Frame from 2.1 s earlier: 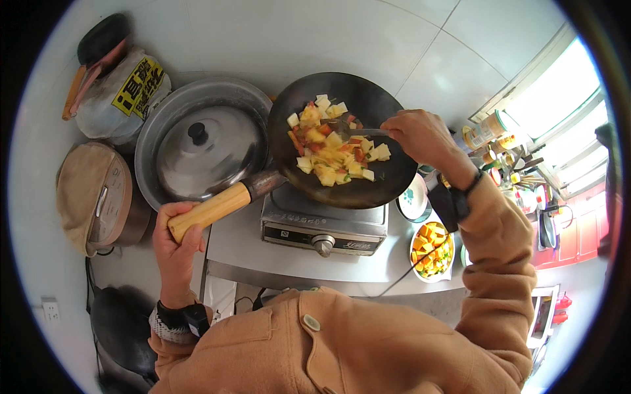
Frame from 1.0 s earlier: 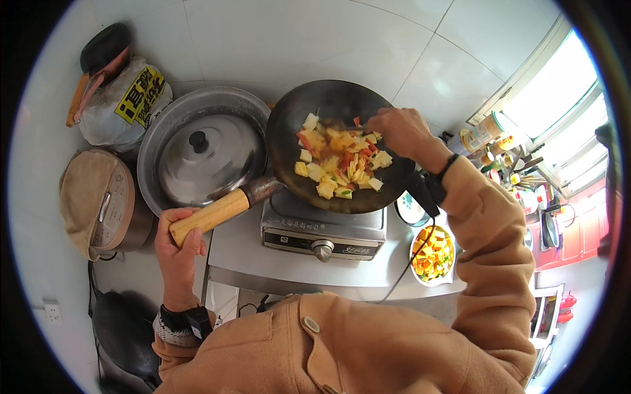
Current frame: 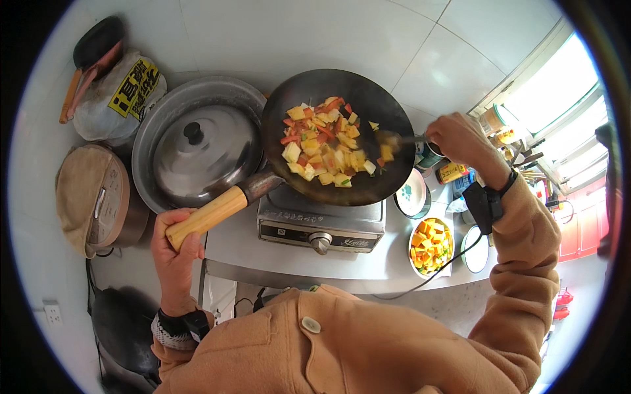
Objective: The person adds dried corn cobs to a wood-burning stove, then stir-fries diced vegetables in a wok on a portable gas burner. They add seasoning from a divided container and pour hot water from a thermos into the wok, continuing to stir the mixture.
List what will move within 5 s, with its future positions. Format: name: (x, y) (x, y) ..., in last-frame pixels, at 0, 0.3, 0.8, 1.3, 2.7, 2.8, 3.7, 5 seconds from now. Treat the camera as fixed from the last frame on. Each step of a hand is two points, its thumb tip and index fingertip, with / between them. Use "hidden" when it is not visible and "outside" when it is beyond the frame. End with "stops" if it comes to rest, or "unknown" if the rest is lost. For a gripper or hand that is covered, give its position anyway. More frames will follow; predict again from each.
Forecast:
metal spatula: (402, 140) (350, 135) (395, 116) (398, 140) (359, 137) (392, 135) (366, 115) (409, 135)
right hand: (431, 140)/(432, 138) (374, 139)/(372, 137) (425, 119)/(423, 118) (424, 140)/(423, 139) (401, 154)/(394, 145) (432, 145)/(425, 142) (401, 119)/(398, 116) (438, 140)/(437, 141)

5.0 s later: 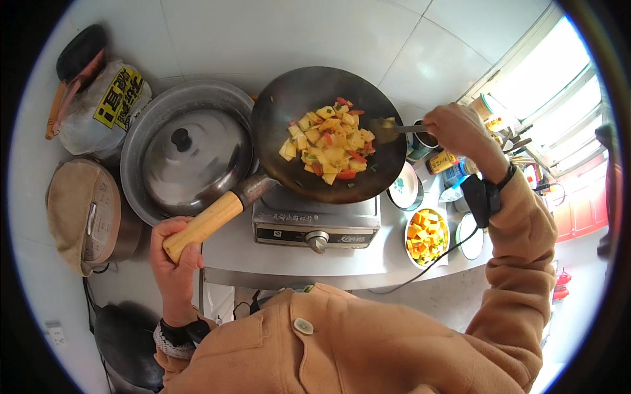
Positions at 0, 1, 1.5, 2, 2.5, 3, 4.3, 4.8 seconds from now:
metal spatula: (399, 129) (373, 119) (319, 108) (367, 133) (337, 118) (390, 157) (326, 144) (352, 163)
right hand: (428, 132)/(427, 133) (401, 122)/(402, 123) (352, 105)/(339, 102) (413, 133)/(410, 135) (365, 122)/(364, 119) (423, 150)/(425, 156) (360, 142)/(359, 140) (395, 166)/(390, 166)

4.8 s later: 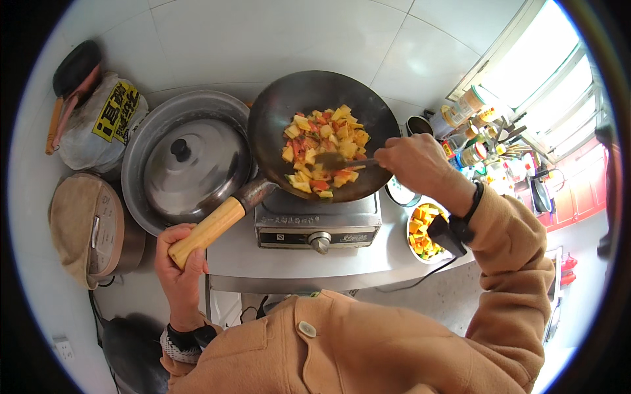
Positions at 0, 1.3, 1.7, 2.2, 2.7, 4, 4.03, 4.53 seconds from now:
metal spatula: (348, 163) hidden hidden hidden hidden hidden hidden (367, 181)
white divided seasoning container with hinged lid: hidden (511, 198) (511, 198) (498, 193) (501, 213) (464, 351) (457, 356) (371, 351)
small seasoning spoon: hidden hidden hidden hidden hidden (468, 352) (462, 354) (406, 357)
left hand: (198, 249)/(187, 234) (367, 306)/(335, 298) (439, 254)/(438, 242) (513, 246)/(511, 239) (500, 229)/(490, 217) outside/(434, 380) outside/(428, 380) outside/(343, 377)
right hand: (391, 162)/(386, 163) (490, 247)/(489, 243) (491, 246)/(491, 240) (506, 187)/(509, 184) (503, 203)/(501, 198) (480, 339)/(479, 339) (472, 342)/(472, 341) (422, 339)/(417, 340)

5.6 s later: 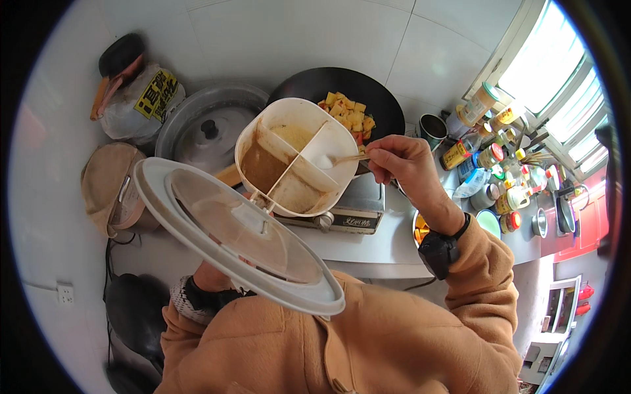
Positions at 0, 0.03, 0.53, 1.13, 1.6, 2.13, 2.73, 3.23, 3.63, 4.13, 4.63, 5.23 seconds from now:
white divided seasoning container with hinged lid: (297, 158) (298, 154) hidden hidden hidden hidden hidden (288, 162) (297, 160) (289, 158) (305, 183) (307, 172)
small seasoning spoon: (341, 160) (342, 156) (351, 100) (379, 68) (356, 79) (313, 148) (318, 132) (342, 116) (331, 157) (345, 98) (325, 125) (296, 167)
right hand: (372, 151)/(366, 152) (373, 147)/(367, 149) (375, 93)/(372, 97) (395, 67)/(394, 65) (392, 75)/(384, 75) (332, 135)/(328, 133) (346, 114)/(340, 119) (370, 101)/(365, 100) (352, 147)/(347, 143) (377, 90)/(371, 90) (315, 168)/(310, 164) (320, 143)/(315, 148)

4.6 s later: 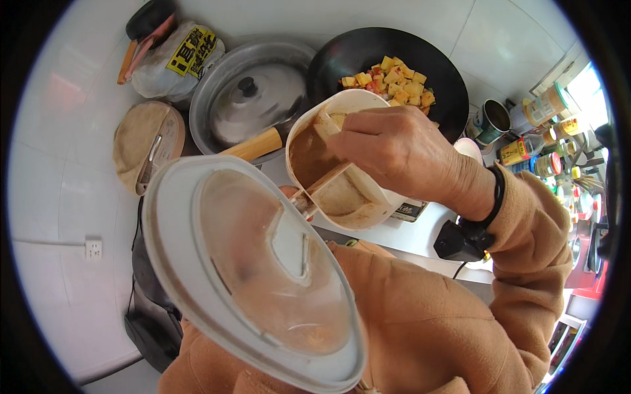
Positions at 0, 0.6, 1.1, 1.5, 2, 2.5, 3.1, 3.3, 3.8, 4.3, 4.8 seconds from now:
metal spatula: (418, 148) (418, 148) (418, 148) (418, 148) (418, 148) (418, 148) (418, 148) (418, 148) (418, 148) (400, 120) (414, 87)
white divided seasoning container with hinged lid: (340, 167) (346, 153) (330, 163) (351, 190) (481, 278) (544, 292) (548, 267) (548, 267) (548, 267) hidden hidden
small seasoning spoon: (375, 97) (332, 145) (424, 54) (374, 226) (465, 289) hidden hidden hidden hidden hidden hidden
left hand: (265, 208)/(290, 195) (260, 201)/(284, 187) (247, 210)/(271, 195) (266, 207)/(291, 195) (434, 288)/(437, 270) (536, 295)/(526, 299) (534, 286)/(533, 272) (521, 299)/(520, 290) (356, 255)/(366, 235) (225, 180)/(214, 151) (230, 168)/(228, 150)
right hand: (355, 151)/(349, 146) (366, 120)/(360, 124) (450, 53)/(445, 51) (404, 227)/(404, 214) (530, 297)/(532, 293) (529, 341)/(529, 339) (524, 327)/(525, 324) (530, 303)/(531, 298) (455, 247)/(464, 221) (445, 138)/(437, 132) (464, 105)/(452, 98)

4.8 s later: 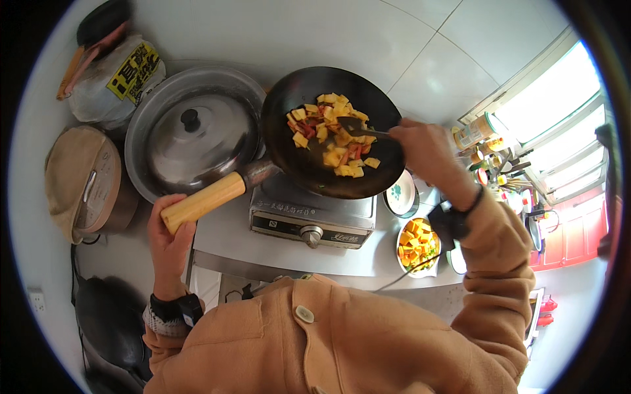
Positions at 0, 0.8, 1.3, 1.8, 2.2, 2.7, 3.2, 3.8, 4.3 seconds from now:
metal spatula: (365, 130) (350, 137) (343, 111) (400, 129) (340, 131) (348, 137) (379, 154) (344, 122) (338, 137)
left hand: (187, 218)/(180, 196) (188, 227)/(178, 205) stops
right hand: (409, 145)/(399, 139) (375, 142)/(373, 141) (373, 113)/(368, 108) (420, 130)/(419, 130) (371, 129)/(366, 126) (392, 141)/(385, 138) (412, 151)/(411, 155) (385, 130)/(378, 128) (378, 146)/(374, 143)

